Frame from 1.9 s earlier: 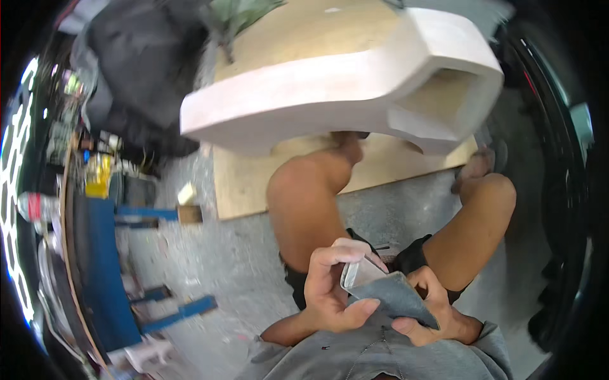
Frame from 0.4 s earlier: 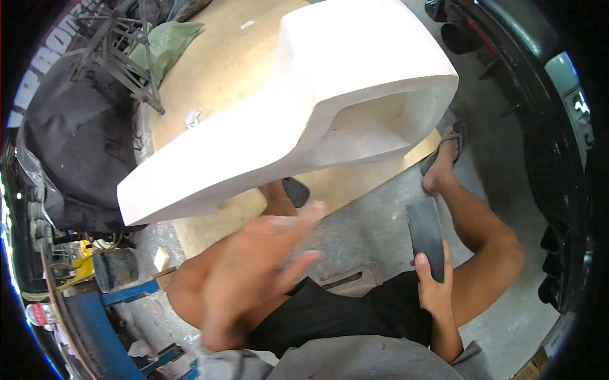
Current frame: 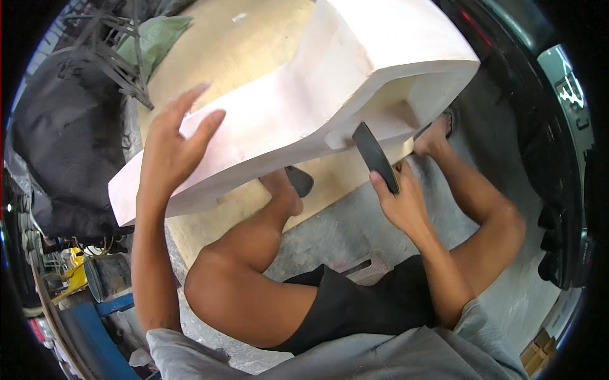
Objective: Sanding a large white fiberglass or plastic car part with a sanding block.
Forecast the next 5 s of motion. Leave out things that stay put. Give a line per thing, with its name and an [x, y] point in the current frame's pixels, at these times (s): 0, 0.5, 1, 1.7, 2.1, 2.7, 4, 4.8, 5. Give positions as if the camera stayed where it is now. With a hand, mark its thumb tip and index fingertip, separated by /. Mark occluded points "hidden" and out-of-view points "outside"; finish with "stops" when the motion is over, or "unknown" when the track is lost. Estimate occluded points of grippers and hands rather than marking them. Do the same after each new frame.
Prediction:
sanding block wrapped in dark sandpaper: [377, 159] [355, 149] [346, 140] [397, 159] [345, 144] [347, 139] [382, 223] [378, 212] [372, 218]
left hand: [222, 121]/[207, 88] [256, 91]/[245, 75] [251, 93]/[233, 73] [240, 95]/[230, 79] [232, 99]/[221, 88] [244, 97]/[233, 83] [351, 201]/[347, 184] [355, 190]/[364, 167] [348, 200]/[358, 175]
right hand: [376, 175]/[380, 173] [347, 165]/[354, 145] [344, 154]/[355, 144] [393, 174]/[395, 172] [351, 167]/[354, 150] [349, 167]/[356, 140] [400, 233]/[360, 237] [402, 223]/[348, 251] [397, 232]/[356, 266]

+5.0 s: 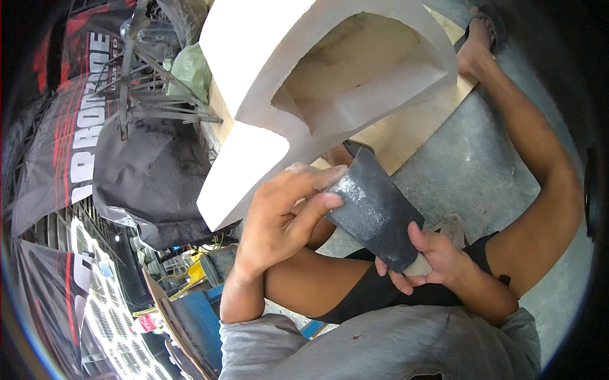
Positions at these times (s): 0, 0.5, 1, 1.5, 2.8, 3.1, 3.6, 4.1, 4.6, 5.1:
sanding block wrapped in dark sandpaper: [377, 209] [379, 207] [383, 207] [382, 212] [381, 220] [380, 214] [458, 175] [441, 163] [441, 173] [443, 177]
left hand: [334, 201]/[339, 174] [329, 210]/[330, 182] [338, 214]/[328, 180] [344, 226]/[343, 188] [345, 211]/[328, 197] [346, 198]/[323, 191] [446, 165]/[394, 85] [475, 3]/outside [473, 39]/[426, 29] [485, 4]/outside
right hand: [420, 218]/[376, 254] [429, 236]/[369, 250] [417, 227]/[371, 256] [415, 238]/[379, 263] [394, 263]/[384, 236] [399, 263]/[386, 240] [459, 198]/[447, 214] [452, 209]/[446, 207] [450, 203]/[444, 201] [442, 196]/[445, 216]

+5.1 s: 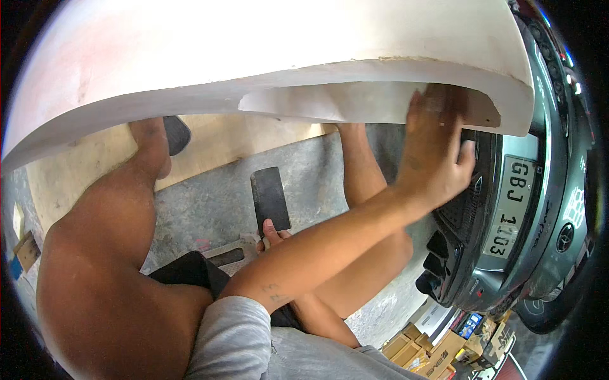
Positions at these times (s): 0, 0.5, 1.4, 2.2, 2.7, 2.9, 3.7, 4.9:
sanding block wrapped in dark sandpaper: [270, 201] [270, 200] [272, 186] [297, 212] [301, 217] [325, 219] [306, 216] [300, 203]
left hand: [467, 146]/[451, 87] [464, 151]/[441, 87] [394, 147]/[379, 86] [311, 160]/[306, 105] [272, 165]/[268, 112] [266, 141]/[262, 86] [257, 163]/[260, 113] [252, 153]/[239, 97]
right hand: [266, 221]/[262, 241] [265, 222]/[265, 242] [269, 226]/[262, 223] [293, 233]/[279, 250] [298, 242]/[287, 265] [321, 236]/[304, 252] [306, 241]/[291, 261] [294, 233]/[280, 248]

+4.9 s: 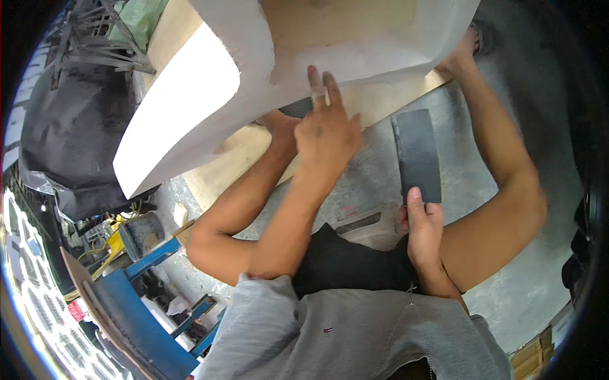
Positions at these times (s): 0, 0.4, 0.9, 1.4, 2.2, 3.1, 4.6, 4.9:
sanding block wrapped in dark sandpaper: [418, 158] [382, 106] [349, 105] [345, 87] [365, 105] [333, 87] [338, 104] [338, 99]
left hand: [357, 118]/[324, 77] [197, 127]/[187, 105] [189, 55]/[167, 52] [186, 57]/[170, 53] [188, 57]/[183, 66] [187, 62]/[176, 62] [204, 46]/[182, 38] [204, 49]/[188, 42]
right hand: [413, 189]/[403, 206] [390, 141]/[399, 119] [355, 147]/[356, 120] [360, 117]/[359, 95] [372, 133]/[379, 124] [352, 118]/[356, 101] [345, 137]/[347, 116] [347, 131]/[348, 109]

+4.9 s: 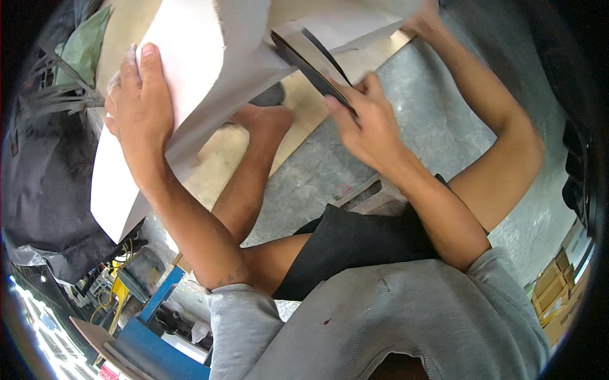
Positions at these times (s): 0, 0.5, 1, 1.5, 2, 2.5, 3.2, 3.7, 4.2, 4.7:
sanding block wrapped in dark sandpaper: [314, 69] [318, 67] [312, 65] [318, 66] [299, 62] [384, 92] [392, 132] [386, 131] stops
left hand: [149, 51]/[130, 53] [149, 48]/[136, 47] [149, 51]/[133, 52] [157, 46]/[136, 46] [146, 55]/[132, 55] [208, 142]/[167, 118] [360, 79]/[307, 50] [335, 79]/[266, 52] [323, 94]/[262, 59] [358, 77]/[304, 46]
right hand: [332, 101]/[326, 78] [338, 103]/[332, 80] [332, 101]/[326, 75] [341, 101]/[334, 79] [320, 96]/[314, 72] [393, 123]/[386, 112] [398, 153]/[392, 145] [395, 151]/[387, 142] stops

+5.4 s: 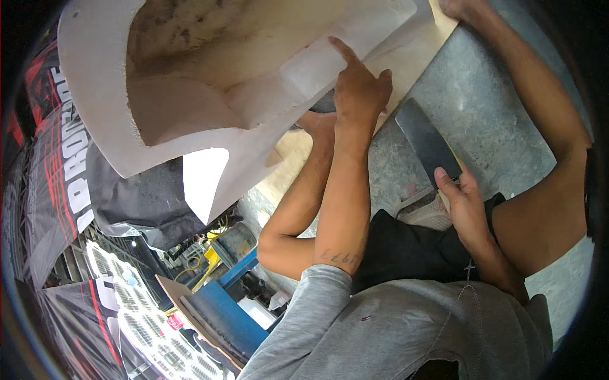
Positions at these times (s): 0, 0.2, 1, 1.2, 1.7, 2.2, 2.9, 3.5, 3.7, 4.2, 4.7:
sanding block wrapped in dark sandpaper: [427, 142] [427, 143] [428, 144] [427, 143] [429, 143] [426, 145] [326, 91] [326, 91] [328, 99] [310, 87] [366, 133]
left hand: [386, 76]/[326, 47] [394, 89]/[350, 54] [361, 115]/[299, 93] [362, 121]/[301, 97] [386, 108]/[329, 69] [357, 124]/[298, 101] [178, 138]/[161, 134] [197, 118]/[182, 111] [198, 117]/[186, 110] [194, 121]/[185, 113] [196, 122]/[186, 116]
right hand: [438, 169]/[432, 156] [436, 168]/[433, 153] [440, 170]/[435, 159] [436, 166]/[434, 160] [438, 168]/[435, 157] [437, 171]/[432, 161] [360, 131]/[347, 101] [360, 131]/[349, 106] [356, 138]/[344, 112] [336, 121]/[325, 97] [391, 167]/[388, 143]

